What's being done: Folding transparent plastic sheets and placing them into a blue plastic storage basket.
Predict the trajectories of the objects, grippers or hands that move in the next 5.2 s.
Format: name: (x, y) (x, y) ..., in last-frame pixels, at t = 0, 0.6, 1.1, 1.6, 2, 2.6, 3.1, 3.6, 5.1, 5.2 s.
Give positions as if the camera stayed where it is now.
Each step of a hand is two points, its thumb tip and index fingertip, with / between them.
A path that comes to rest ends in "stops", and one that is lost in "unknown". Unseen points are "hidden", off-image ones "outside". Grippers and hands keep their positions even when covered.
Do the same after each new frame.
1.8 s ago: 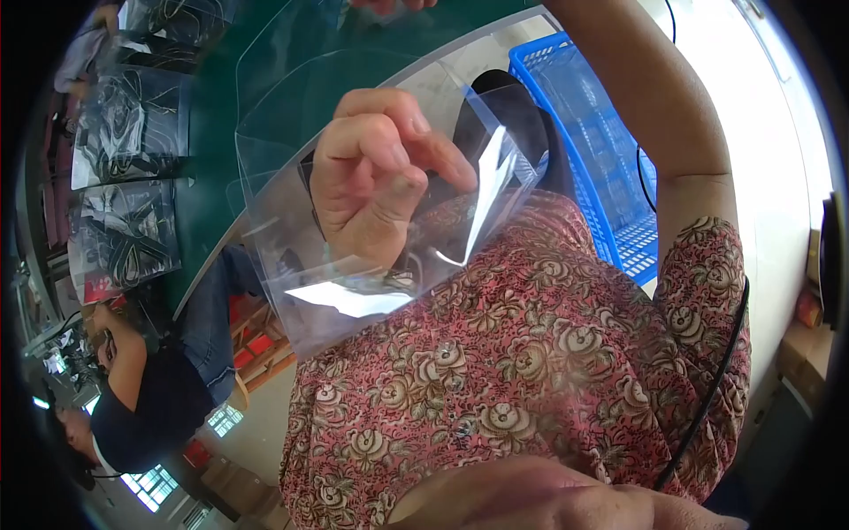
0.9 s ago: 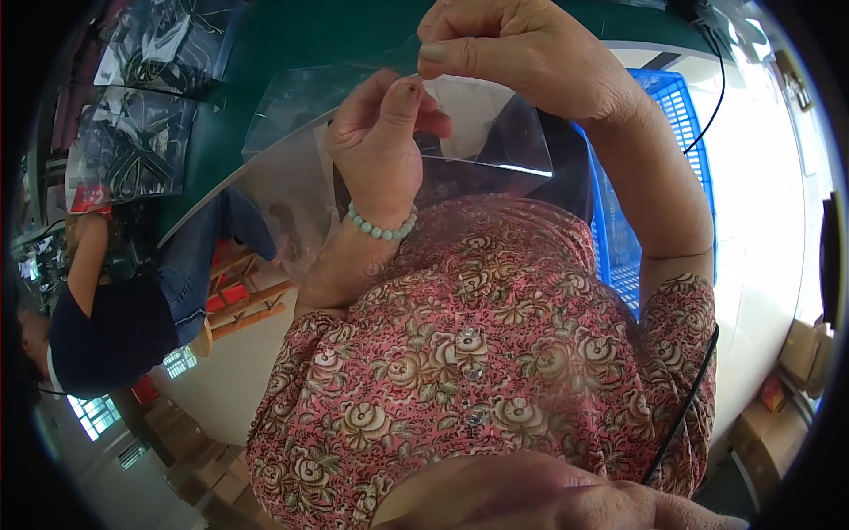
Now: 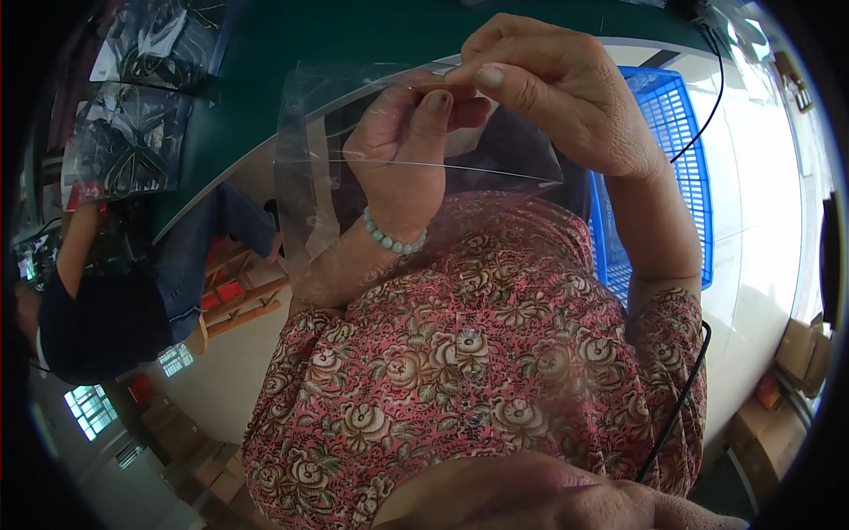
folded clear plastic box: (418, 166) (429, 167) (454, 170) (452, 162) (443, 154) (454, 156) (442, 160) (441, 155) stops
left hand: (433, 97)/(448, 75) (463, 117)/(483, 65) (495, 112)/(496, 97) (486, 104)/(491, 90) (465, 95)/(470, 82) (470, 97)/(485, 88) (463, 105)/(483, 80) (477, 89)/(464, 69) (471, 89)/(469, 60) (467, 89)/(472, 62)
right hand: (484, 59)/(464, 81) (505, 84)/(477, 71) (529, 69)/(502, 86) (532, 64)/(501, 80) (491, 110)/(483, 69) (540, 69)/(510, 67) (498, 50)/(480, 70) (474, 73)/(472, 67) (497, 88)/(493, 67) (499, 88)/(494, 71)

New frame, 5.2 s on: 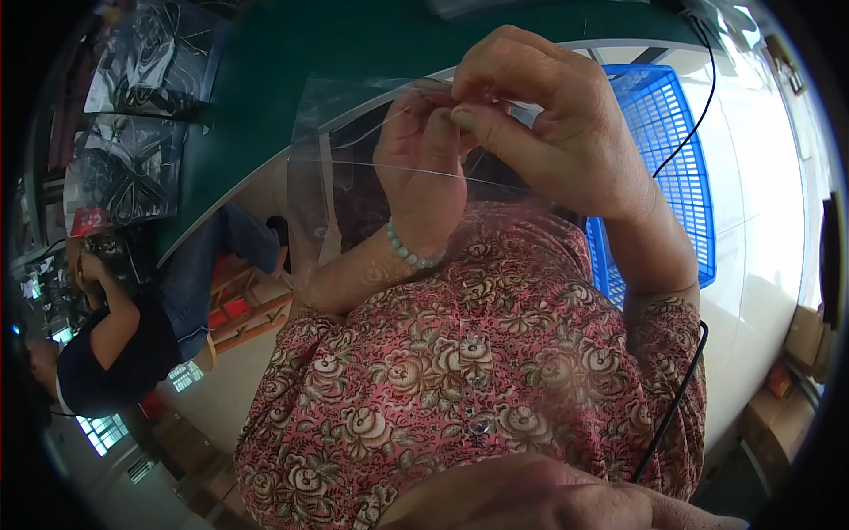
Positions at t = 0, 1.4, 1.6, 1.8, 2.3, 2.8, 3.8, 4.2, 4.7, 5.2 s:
folded clear plastic box: (424, 179) (684, 205) (704, 219) (703, 204) (688, 198) (675, 208) (676, 198) (671, 193) hidden hidden
left hand: (440, 114)/(445, 84) (545, 236)/(572, 229) (551, 201)/(568, 193) (536, 228)/(554, 219) (508, 232)/(526, 223) (512, 233)/(525, 225) (518, 230)/(534, 221) (525, 231)/(543, 223) outside outside
right hand: (472, 110)/(465, 93) (685, 226)/(686, 213) (719, 243)/(722, 234) (726, 223)/(723, 216) (722, 211)/(710, 209) (718, 212)/(695, 211) (717, 199)/(701, 202) (711, 191)/(689, 194) (646, 225)/(644, 221) (620, 212)/(618, 202)

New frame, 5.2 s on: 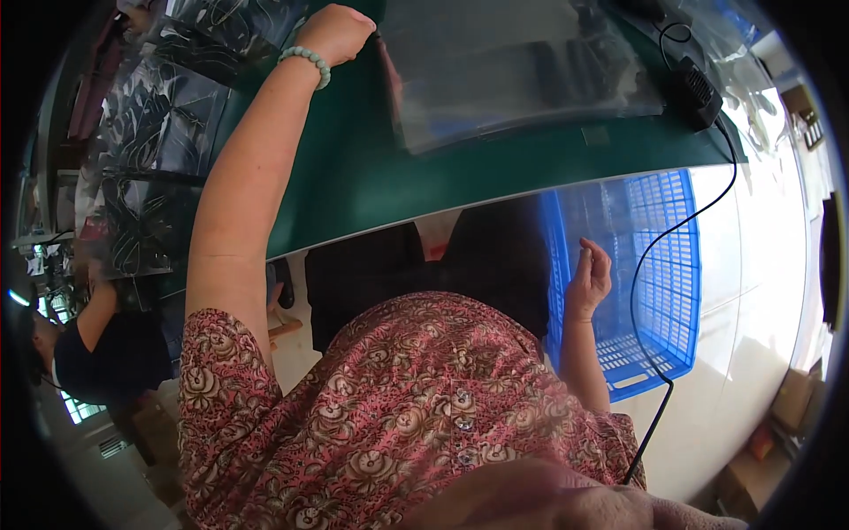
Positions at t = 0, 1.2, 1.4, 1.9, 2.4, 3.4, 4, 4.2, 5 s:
creased clear plastic sheet: (511, 66) (491, 53) (315, 110) (150, 199) (233, 122) (344, 107) (281, 126) (293, 117) (262, 130)
left hand: (362, 23)/(361, 26) outside outside/(212, 3) (112, 220)/(126, 223) (293, 175)/(265, 95) (330, 136)/(338, 90) (258, 170)/(253, 157) (296, 156)/(284, 132) (273, 169)/(252, 157)
right hand: (584, 251)/(582, 242) (582, 253)/(576, 242) (618, 201)/(621, 176) outside outside (336, 154)/(285, 137) (357, 116)/(350, 91) (355, 117)/(348, 88) (339, 141)/(312, 105)

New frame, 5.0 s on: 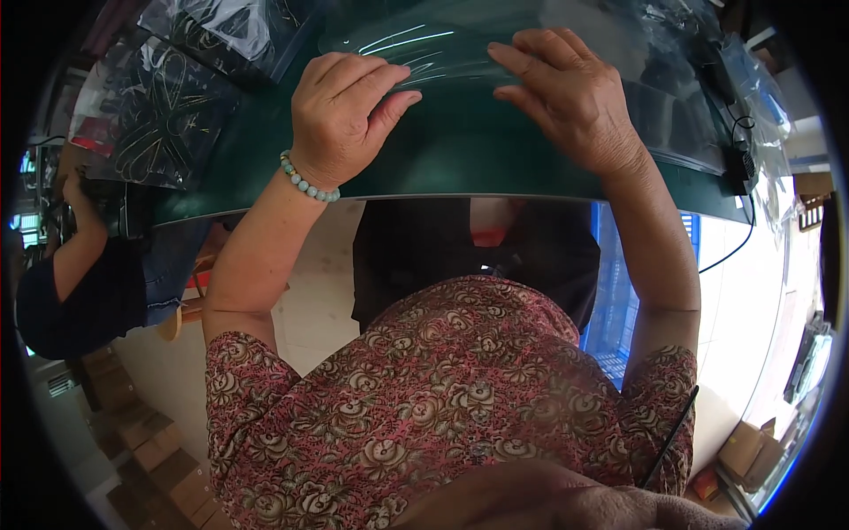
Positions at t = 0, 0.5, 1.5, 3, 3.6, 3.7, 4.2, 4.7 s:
creased clear plastic sheet: (444, 46) (436, 58) (443, 96) (442, 117) (445, 140) (449, 137) (409, 144) (435, 88)
left hand: (414, 94)/(404, 71) (398, 110)/(390, 98) (388, 141)/(390, 133) (506, 63)/(477, 20) (447, 49)/(424, 12) (437, 43)/(420, 8) (492, 212)/(495, 139) outside/(585, 523)
right hand: (508, 91)/(499, 48) (501, 109)/(492, 81) (504, 147)/(504, 122) (477, 22)/(463, 11) (461, 47)/(457, 24) (453, 41)/(454, 22) (433, 40)/(435, 26) (473, 15)/(472, 2)

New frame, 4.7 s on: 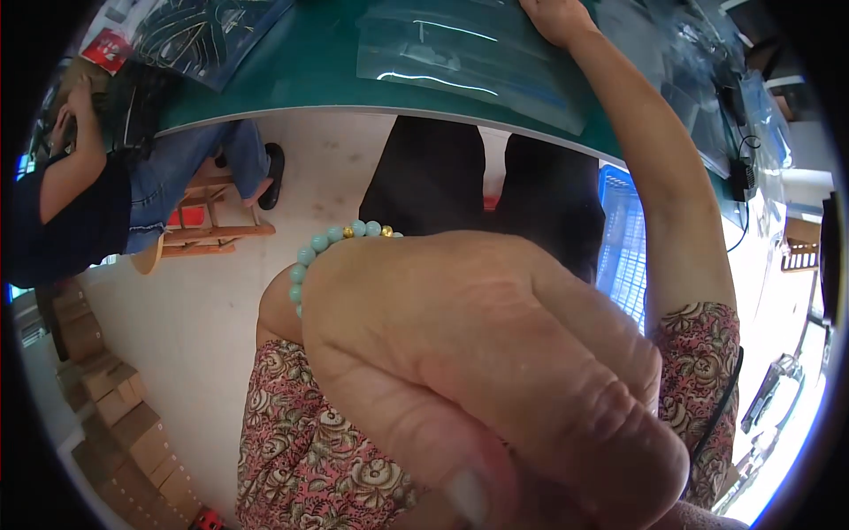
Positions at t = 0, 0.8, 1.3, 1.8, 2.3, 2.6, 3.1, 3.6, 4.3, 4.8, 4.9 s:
creased clear plastic sheet: (464, 60) (459, 89) (540, 78) (596, 174) (568, 188) (573, 191) (591, 204) (581, 191) (568, 198) (533, 188) (527, 185)
left hand: (484, 523)/(591, 494) (548, 464)/(610, 456) (481, 65)/(475, 14) (569, 185)/(569, 176) (529, 187)/(540, 161) (543, 179)/(566, 129) (541, 208)/(569, 178) (545, 189)/(577, 147) (531, 166)/(530, 159) (448, 168)/(459, 133) (458, 188)/(465, 151)
right hand: outside (528, 33)/outside (576, 117)/(594, 96) (635, 178)/(637, 135) (677, 202)/(682, 183) (634, 184)/(642, 168) (641, 196)/(660, 203) (630, 182)/(628, 181) (632, 161)/(633, 101) (584, 185)/(586, 139) (587, 188)/(583, 148)

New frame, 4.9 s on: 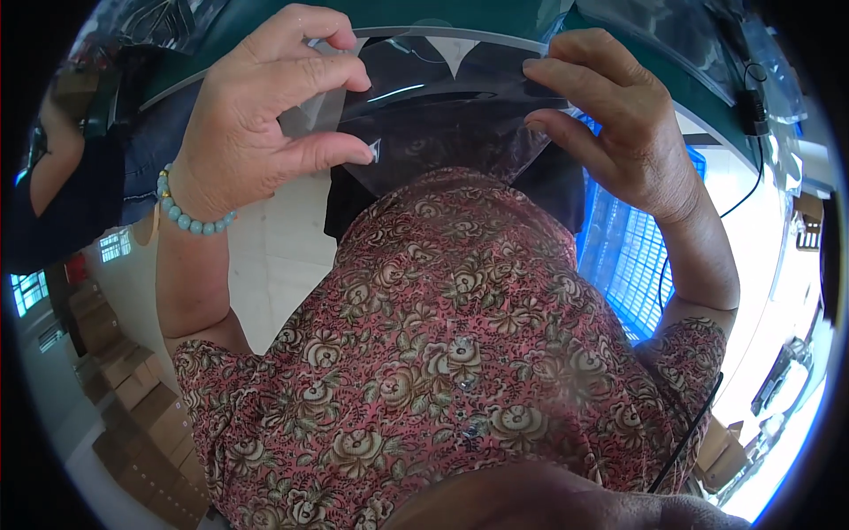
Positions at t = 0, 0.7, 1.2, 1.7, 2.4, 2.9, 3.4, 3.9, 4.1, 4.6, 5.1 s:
creased clear plastic sheet: (444, 119) (453, 114) (429, 133) (450, 118) (462, 93) (460, 105) (382, 100) (436, 94) (433, 100) (423, 105) (431, 126)
left hand: (351, 129)/(351, 85) (415, 141)/(436, 46) (329, 187)/(375, 18) (419, 83)/(431, 22) (405, 110)/(405, 64) (417, 107)/(396, 90) (263, 138)/(239, 109) (337, 59)/(361, 13) (331, 41)/outside (358, 112)/(365, 63) (371, 146)/(387, 110)
right hand: (541, 124)/(529, 72) (557, 124)/(551, 105) (524, 185)/(491, 154) (522, 95)/(496, 21) (506, 109)/(504, 74) (514, 128)/(500, 103) (597, 85)/(604, 36) (552, 23)/outside (528, 46)/(534, 26) (499, 87)/(488, 33) (517, 128)/(493, 89)

